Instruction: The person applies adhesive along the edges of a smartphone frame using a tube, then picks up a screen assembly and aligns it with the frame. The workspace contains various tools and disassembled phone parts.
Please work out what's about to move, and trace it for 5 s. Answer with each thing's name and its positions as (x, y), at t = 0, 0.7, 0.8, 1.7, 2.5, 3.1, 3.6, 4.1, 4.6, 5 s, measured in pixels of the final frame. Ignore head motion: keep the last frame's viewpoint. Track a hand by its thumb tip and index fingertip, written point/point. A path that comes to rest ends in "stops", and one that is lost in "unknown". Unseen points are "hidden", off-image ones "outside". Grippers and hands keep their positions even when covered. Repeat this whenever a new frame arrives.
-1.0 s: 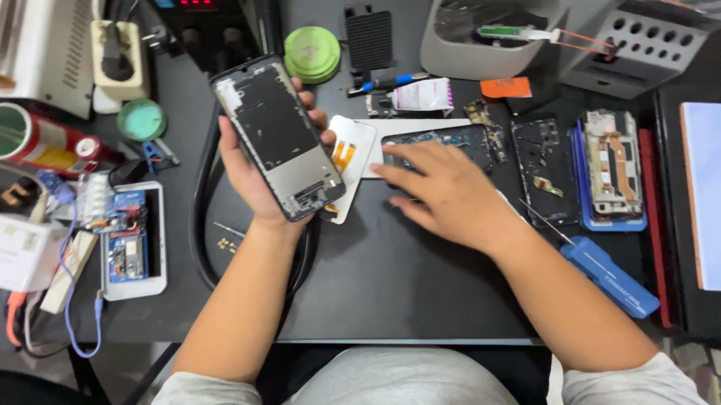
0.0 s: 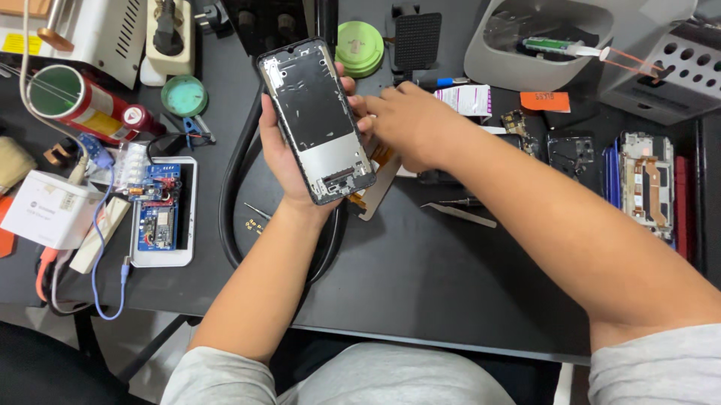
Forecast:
black smartphone frame: (315, 120) (320, 125) (323, 126) (358, 142) (398, 142) (377, 132) (379, 135) (377, 132) (398, 145) (416, 156)
screen assembly with orange flex cable: (379, 178) (411, 121) (451, 109) (545, 145) (499, 162) (469, 159) (467, 169) (456, 173) (463, 170) (479, 164)
left hand: (262, 94)/(335, 64) (266, 94)/(339, 70) (267, 96)/(340, 71) (320, 109)/(379, 95) (388, 145)/(403, 111) (359, 140)/(372, 91) (364, 151)/(372, 98) (359, 146)/(372, 94) (392, 160)/(392, 102) (415, 170)/(413, 115)
right hand: (408, 152)/(383, 133) (436, 108)/(427, 69) (483, 87)/(479, 62) (586, 138)/(538, 91) (496, 185)/(519, 131) (472, 193)/(497, 141) (462, 198)/(489, 143) (448, 207)/(479, 149) (452, 210)/(481, 149) (471, 194)/(493, 143)

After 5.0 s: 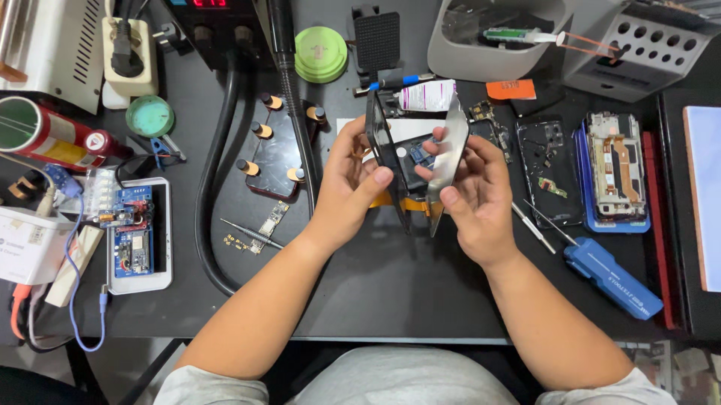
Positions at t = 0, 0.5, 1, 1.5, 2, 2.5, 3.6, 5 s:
black smartphone frame: (388, 158) (387, 156) (381, 152) (383, 152) (393, 155) (404, 160) (408, 169) (412, 171)
screen assembly with orange flex cable: (446, 160) (468, 151) (442, 160) (445, 153) (449, 148) (445, 160) (427, 172) (423, 173)
left hand: (387, 171)/(380, 117) (386, 168)/(376, 118) (379, 154)/(367, 112) (380, 151)/(372, 115) (396, 159)/(381, 118) (408, 176)/(391, 124) (415, 193)/(406, 131) (417, 193)/(408, 135)
right hand: (444, 190)/(461, 137) (483, 160)/(477, 125) (422, 220)/(447, 131) (430, 201)/(451, 131) (453, 184)/(467, 132) (447, 192)/(464, 135) (424, 211)/(429, 155) (424, 213)/(429, 157)

